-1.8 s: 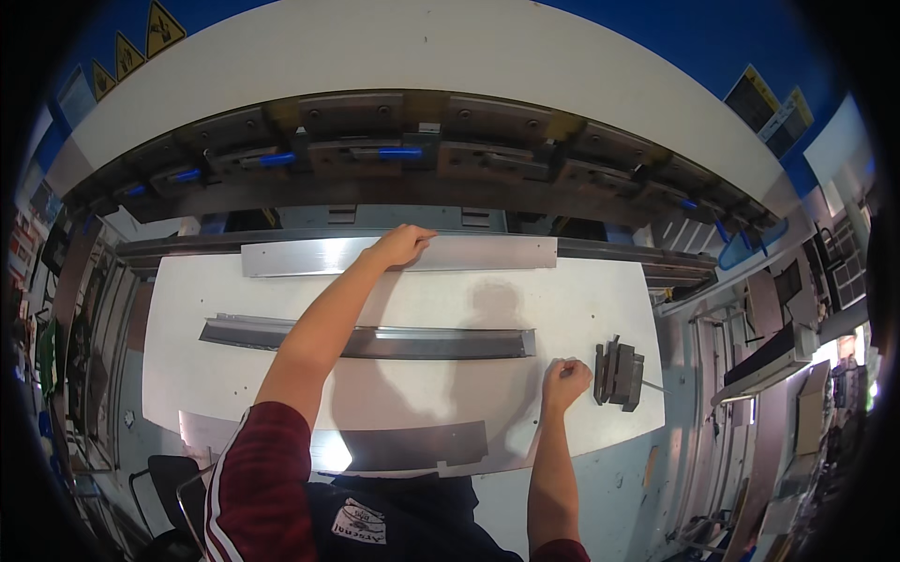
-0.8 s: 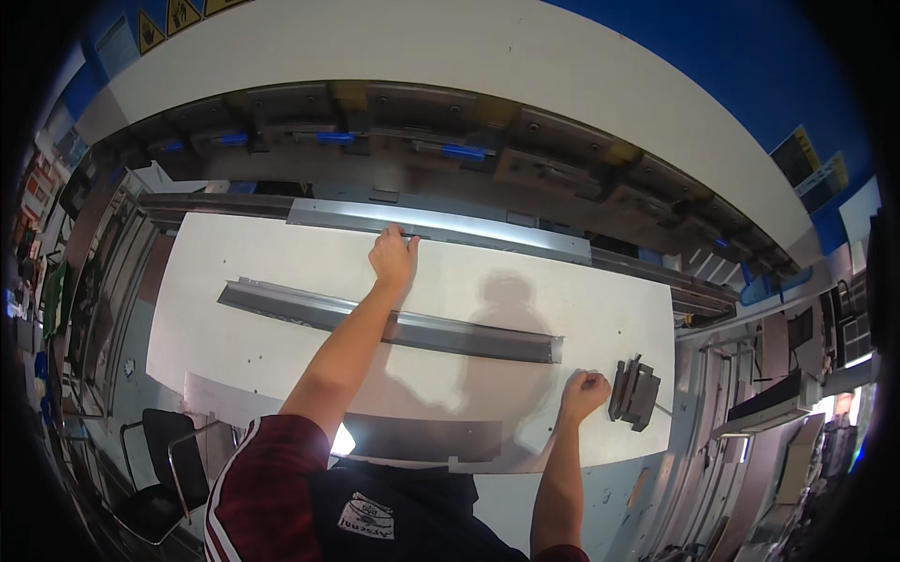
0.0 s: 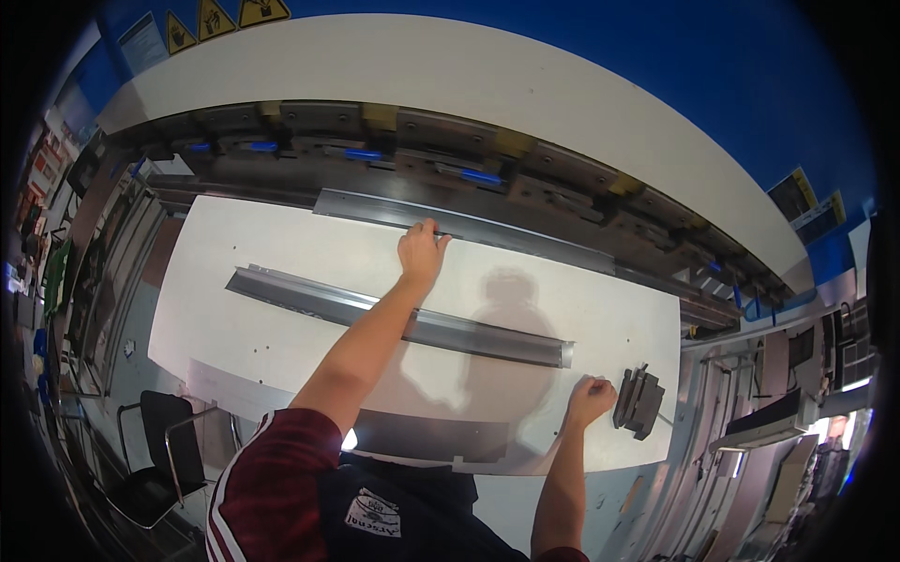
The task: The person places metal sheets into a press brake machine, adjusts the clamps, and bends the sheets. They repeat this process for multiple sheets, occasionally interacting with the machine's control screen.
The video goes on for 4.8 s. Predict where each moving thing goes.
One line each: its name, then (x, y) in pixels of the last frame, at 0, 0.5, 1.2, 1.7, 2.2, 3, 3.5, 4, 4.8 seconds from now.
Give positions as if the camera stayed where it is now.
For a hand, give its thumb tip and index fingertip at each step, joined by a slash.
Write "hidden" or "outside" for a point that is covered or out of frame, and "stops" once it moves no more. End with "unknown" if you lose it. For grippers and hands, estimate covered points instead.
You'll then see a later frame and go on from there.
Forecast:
long sheet metal strip: (464, 228) (435, 219) (438, 222) (439, 210) (442, 212) (441, 220) (399, 320) (407, 332) (407, 332)
long sheet metal strip: (360, 430) (360, 430) (360, 430) (360, 430) (360, 430) (360, 430) (360, 430) (341, 437) (440, 218)
left hand: (446, 238)/(434, 229) (409, 227)/(394, 218) (408, 227)/(389, 223) (410, 217)/(390, 219) (411, 215)/(407, 197) (408, 222)/(408, 209) (348, 312)/(342, 296) (349, 456)/(361, 433) (471, 228)/(485, 215)

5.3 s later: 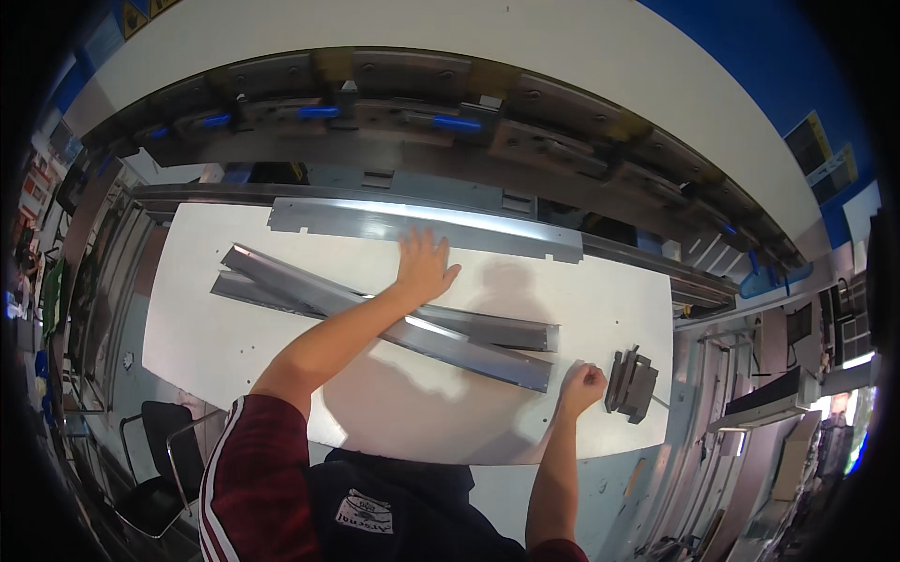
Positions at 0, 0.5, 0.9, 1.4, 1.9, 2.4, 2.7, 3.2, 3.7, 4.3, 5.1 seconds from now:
long sheet metal strip: (426, 225) (424, 214) (426, 213) (427, 215) (428, 215) (428, 215) (427, 215) (422, 207) (425, 207) (426, 207) (512, 95)
left hand: (455, 270)/(443, 237) (450, 259)/(429, 225) (437, 263)/(418, 231) (435, 264)/(417, 228) (437, 263)/(420, 230) (436, 263)/(419, 231) (436, 263)/(419, 229) (427, 227)/(413, 204) (406, 191)/(406, 201) (403, 199)/(405, 206) (417, 99)/(423, 69)

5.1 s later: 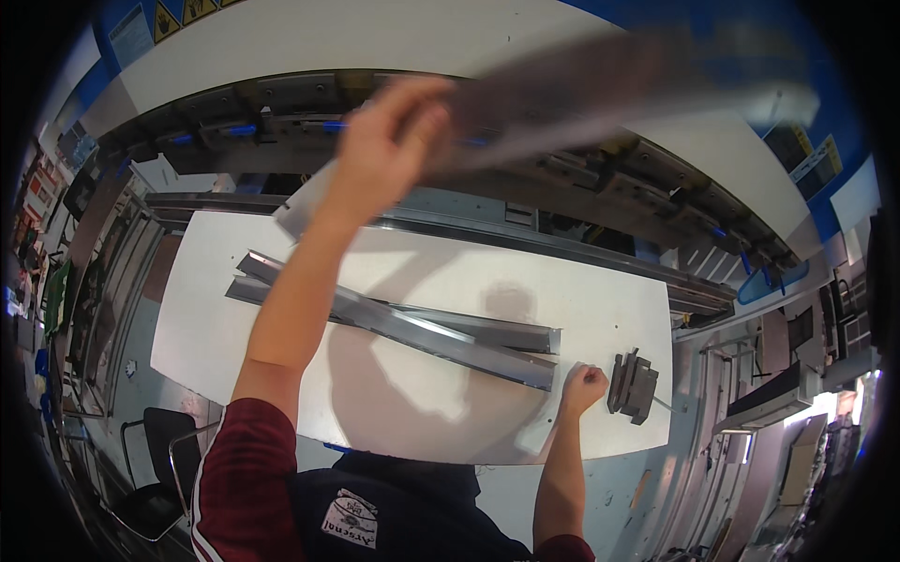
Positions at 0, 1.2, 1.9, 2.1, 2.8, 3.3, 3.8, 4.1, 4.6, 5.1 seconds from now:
long sheet metal strip: (513, 112) (435, 231) (436, 224) (438, 225) (442, 228) (440, 228) (437, 219) stops
left hand: (435, 116)/(439, 91) (437, 243)/(409, 231) (442, 237)/(412, 227) (442, 239)/(408, 227) (442, 239)/(397, 223) (444, 239)/(398, 224) (445, 233)/(397, 220) (442, 234)/(403, 222) (415, 205)/(410, 217) (421, 206)/(424, 219)

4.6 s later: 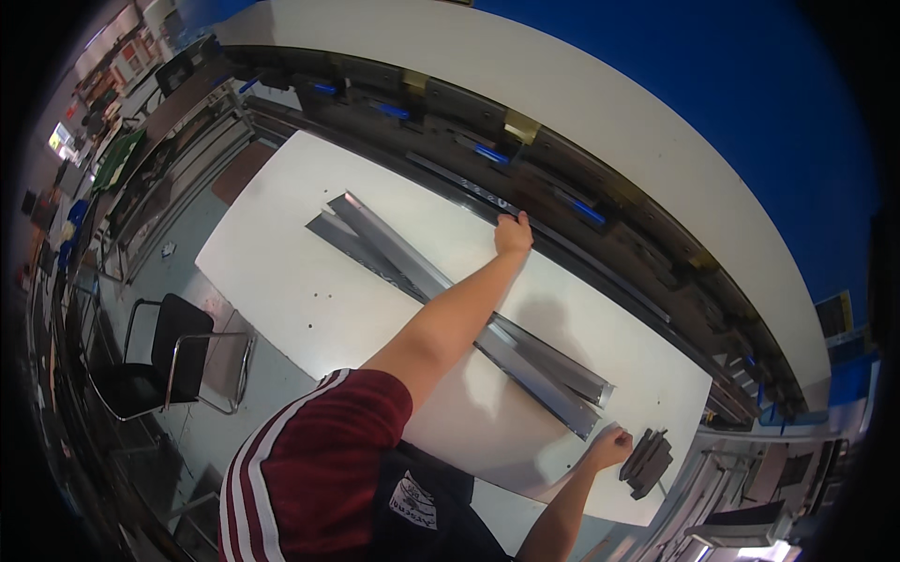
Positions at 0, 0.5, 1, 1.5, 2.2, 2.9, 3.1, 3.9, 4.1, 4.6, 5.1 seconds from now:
long sheet metal strip: (457, 309) (457, 309) (457, 309) (442, 295) (300, 319) (182, 337) (100, 348) (64, 357) (67, 326) (78, 288) (69, 240)
long sheet metal strip: (534, 232) (538, 232) (469, 260) (454, 275) (326, 292) (209, 309) (111, 333) (72, 351) (77, 320) (87, 287) (83, 242)
bent sheet metal channel: (457, 308) (457, 308) (457, 308) (454, 276) (332, 290) (215, 303) (121, 322) (80, 344) (84, 316) (95, 287) (85, 243)
left hand: (524, 211)/(514, 220) (529, 215)/(526, 228) (462, 248)/(458, 256) (317, 408)/(320, 410) outside outside outside (121, 477)/(126, 478) (116, 458)/(120, 460) (112, 425)/(116, 429) (80, 306)/(82, 310)
right hand: (619, 429)/(616, 435) (622, 428)/(615, 436) (634, 423)/(626, 426) (498, 327)/(508, 282) (275, 486)/(271, 453) (212, 352)/(238, 332) (117, 354)/(120, 339) (70, 353)/(74, 349) (75, 323)/(79, 319) (85, 284)/(89, 285) (81, 239)/(89, 233)

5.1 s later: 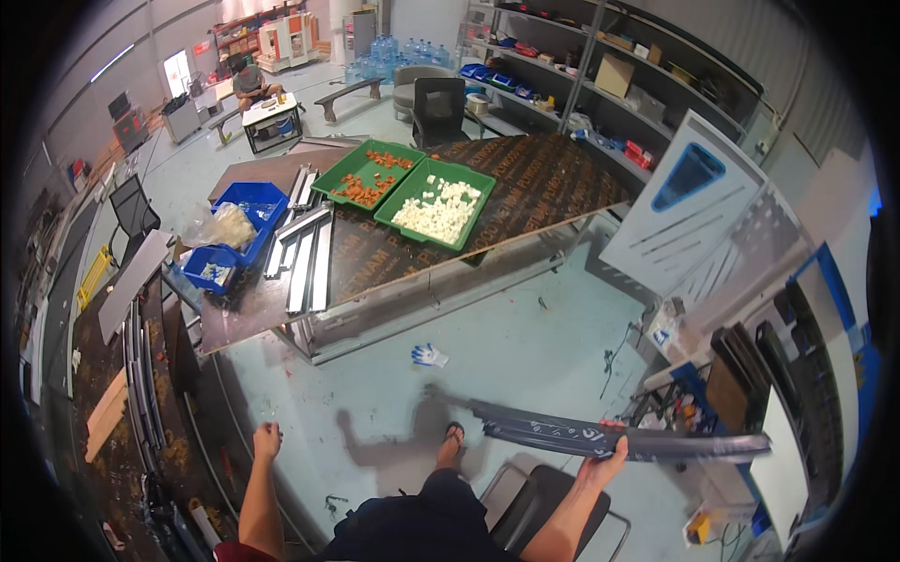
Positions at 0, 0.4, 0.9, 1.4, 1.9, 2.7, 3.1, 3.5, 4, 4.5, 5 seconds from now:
long sheet metal strip: (626, 444) (688, 335) (557, 222) (523, 166) hidden hidden hidden hidden hidden hidden hidden
long sheet metal strip: (626, 444) (688, 335) (557, 222) (523, 166) hidden hidden hidden hidden hidden hidden hidden
bent sheet metal channel: (626, 444) (688, 335) (557, 222) (523, 166) hidden hidden hidden hidden hidden hidden hidden
left hand: (275, 425)/(277, 432) (370, 428)/(370, 443) (399, 305)/(399, 315) (508, 393)/(513, 403) (558, 390)/(565, 385) (554, 442)/(555, 432) (539, 522)/(538, 514) unknown
right hand: (623, 438)/(619, 423) (634, 324)/(661, 326) (558, 259)/(578, 250) (531, 210)/(541, 207) (450, 215)/(453, 206) (367, 423)/(369, 418) outside outside unknown

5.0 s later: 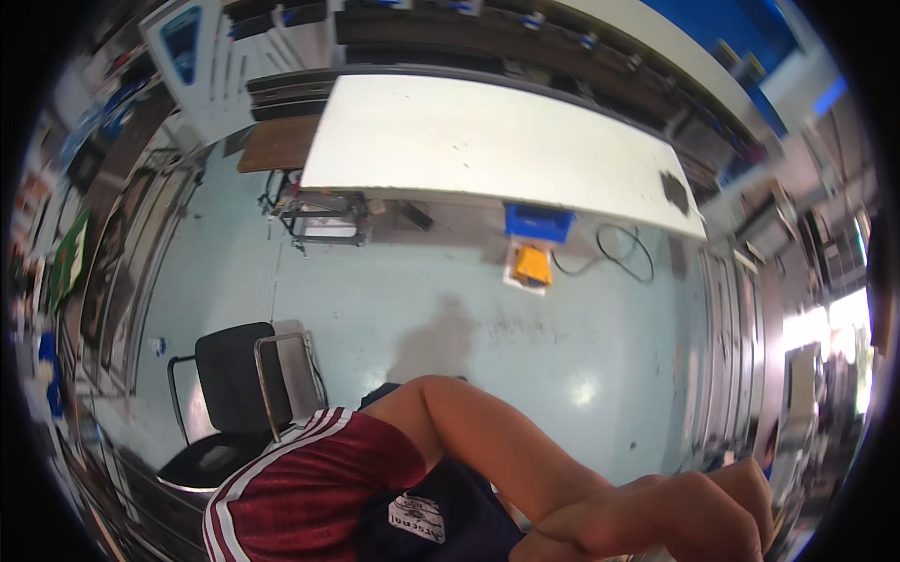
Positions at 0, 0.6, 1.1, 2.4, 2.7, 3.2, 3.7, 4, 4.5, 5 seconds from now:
long dark press brake punch: hidden (495, 60) (495, 60) (495, 60) (487, 69) (473, 84) (405, 60) (379, 60) (372, 60) (371, 80)
blue clamp lever: hidden (583, 20) (576, 27) (564, 42) stops
left hand: outside/(770, 551) (516, 137)/(512, 116) (415, 161)/(398, 149) (298, 215)/(305, 218) (309, 179)/(302, 181) (325, 179)/(316, 191) (320, 177)/(319, 186) (218, 209)/(222, 212) (158, 192)/(165, 192) (205, 76)/(203, 73)
right hand: (602, 427)/(619, 434) (579, 161)/(582, 154) (569, 56)/(585, 60) (340, 64)/(355, 73) (517, 87)/(505, 95) (544, 87)/(544, 87) (434, 55)/(432, 57) (405, 64)/(400, 66) (393, 58)/(392, 59) (399, 59)/(394, 57)

